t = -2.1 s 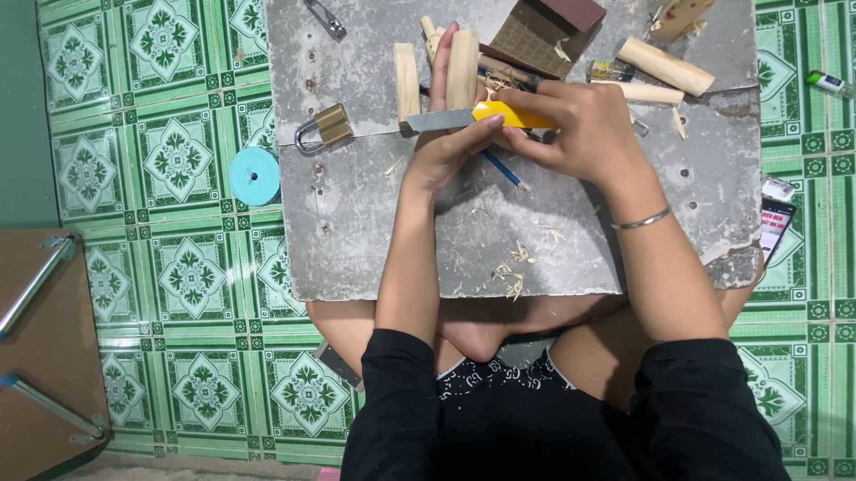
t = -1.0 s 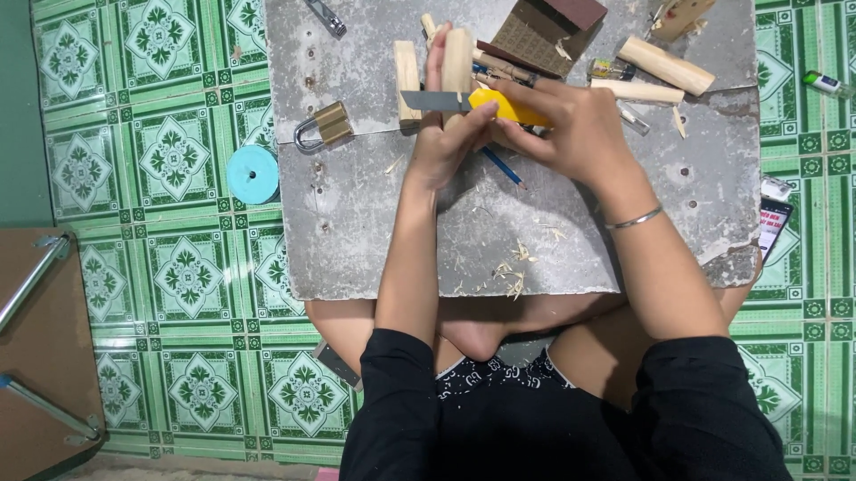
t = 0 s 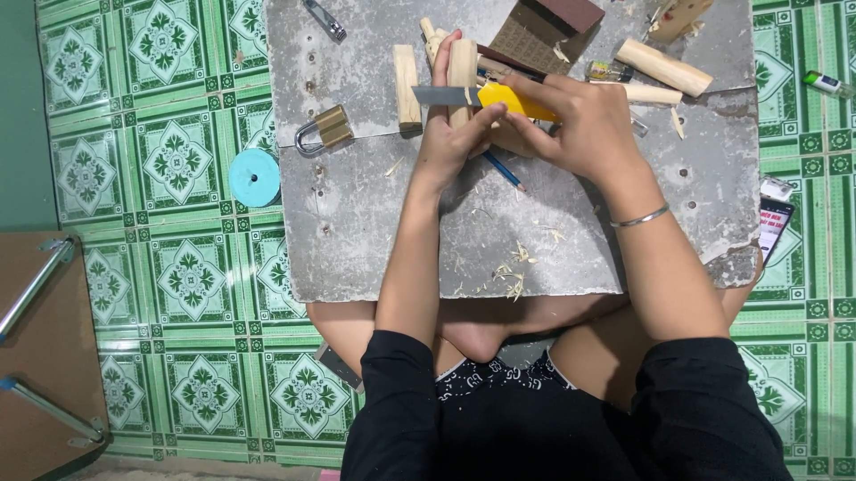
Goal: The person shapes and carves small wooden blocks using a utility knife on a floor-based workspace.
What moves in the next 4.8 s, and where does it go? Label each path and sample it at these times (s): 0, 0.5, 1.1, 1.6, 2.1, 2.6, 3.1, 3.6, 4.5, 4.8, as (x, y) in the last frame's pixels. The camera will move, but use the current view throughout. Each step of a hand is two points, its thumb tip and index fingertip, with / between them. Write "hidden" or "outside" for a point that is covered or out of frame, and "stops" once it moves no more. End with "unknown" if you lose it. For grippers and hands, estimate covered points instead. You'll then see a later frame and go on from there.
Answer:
yellow utility knife: (496, 98) (502, 115) (497, 86) (502, 110) (502, 86) (499, 88) (496, 92) (499, 112) (502, 88) (501, 105)
left hand: (505, 113)/(450, 35) (511, 135)/(461, 35) (501, 108)/(462, 40) (506, 129)/(465, 40) (507, 110)/(461, 35) (478, 88)/(437, 26) (449, 75)/(432, 26) (507, 129)/(457, 33) (512, 116)/(456, 33) (506, 123)/(460, 35)
right hand: (511, 111)/(513, 78) (514, 131)/(517, 94) (512, 104)/(513, 68) (515, 126)/(515, 89) (517, 94)/(519, 62) (518, 100)/(516, 61) (513, 101)/(512, 67) (508, 124)/(511, 88) (514, 105)/(520, 71) (515, 119)/(515, 87)

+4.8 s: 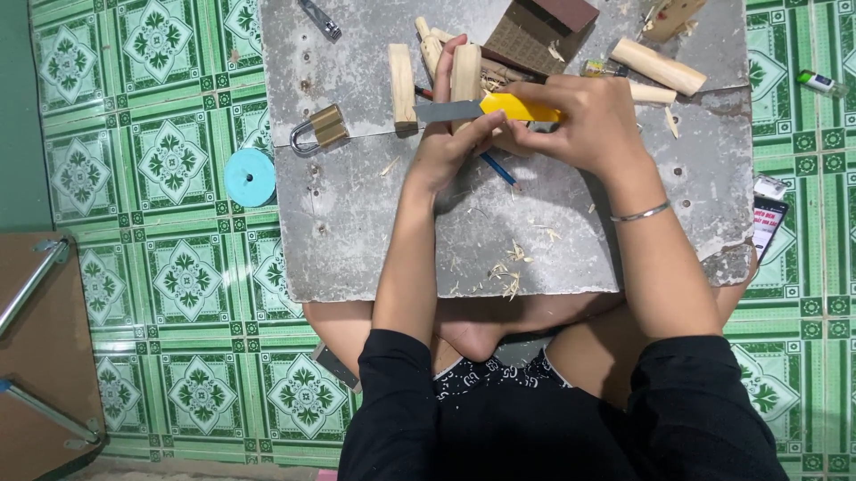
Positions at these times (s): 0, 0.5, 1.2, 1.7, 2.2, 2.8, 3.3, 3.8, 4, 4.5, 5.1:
yellow utility knife: (498, 107) (491, 100) (499, 102) (493, 97) (497, 96) (504, 99) (503, 99) (499, 95) (504, 99) (494, 83) (496, 89)
left hand: (502, 124)/(456, 37) (496, 111)/(445, 39) (501, 114)/(456, 32) (497, 105)/(452, 37) (498, 105)/(457, 40) (511, 113)/(467, 35) (509, 110)/(469, 42) (502, 102)/(451, 40) (508, 110)/(469, 40) (490, 91)/(456, 46) (499, 99)/(457, 42)
right hand: (511, 120)/(511, 88) (506, 115)/(509, 79) (509, 110)/(507, 79) (506, 109)/(506, 74) (507, 106)/(504, 71) (511, 109)/(518, 82) (515, 107)/(516, 76) (510, 108)/(511, 77) (514, 111)/(517, 80) (497, 102)/(504, 67) (505, 106)/(511, 76)

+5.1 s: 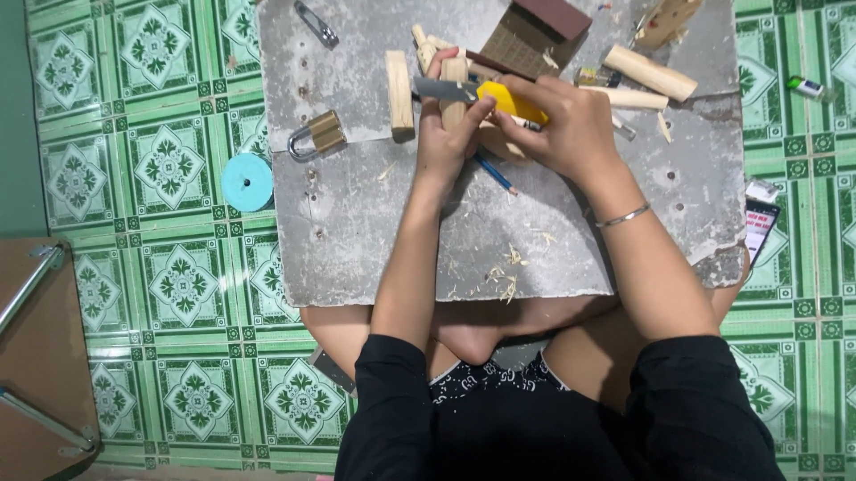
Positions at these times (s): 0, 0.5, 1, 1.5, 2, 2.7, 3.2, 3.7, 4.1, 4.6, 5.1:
yellow utility knife: (492, 96) (496, 104) (539, 75) (563, 80) (578, 79) (587, 56) (593, 62) (605, 63) (583, 285) (579, 332) (575, 317)
rounded pale wooden block: (453, 95) (458, 94) (493, 124) (507, 139) (518, 136) (520, 119) (525, 122) (526, 131) (585, 250) (589, 293) (586, 283)
left hand: (494, 106)/(454, 51) (497, 114)/(457, 47) (521, 146)/(469, 67) (505, 460)/(498, 373) outside outside unknown
right hand: (500, 113)/(507, 84) (505, 118)/(510, 87) (503, 116)/(520, 89) (533, 100)/(528, 118) (550, 106)/(528, 104) (555, 82)/(532, 85) (562, 87)/(537, 86) (554, 102)/(558, 92) (571, 274)/(588, 262) (569, 307)/(586, 303) (563, 296)/(583, 295)

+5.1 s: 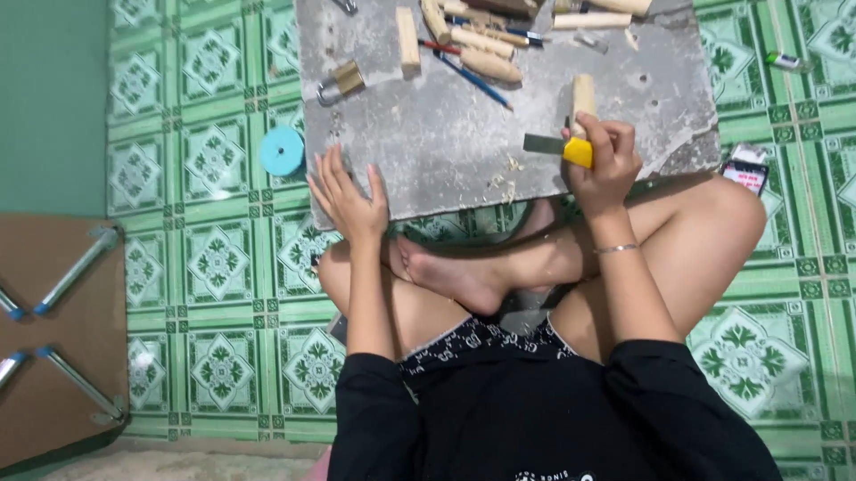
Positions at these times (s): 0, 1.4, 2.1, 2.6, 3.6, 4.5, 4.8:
yellow utility knife: (576, 151) (577, 134) (582, 141) (583, 139) (573, 133) stops
rounded pale wooden block: (583, 106) hidden (587, 126) hidden hidden (575, 112) (573, 118)
left hand: (373, 166)/(339, 145) (423, 258)/(408, 245) (466, 238)/(470, 220) (501, 258)/(507, 249) (472, 259)/(487, 249) (445, 176)/(476, 165) (551, 298)/(545, 296)

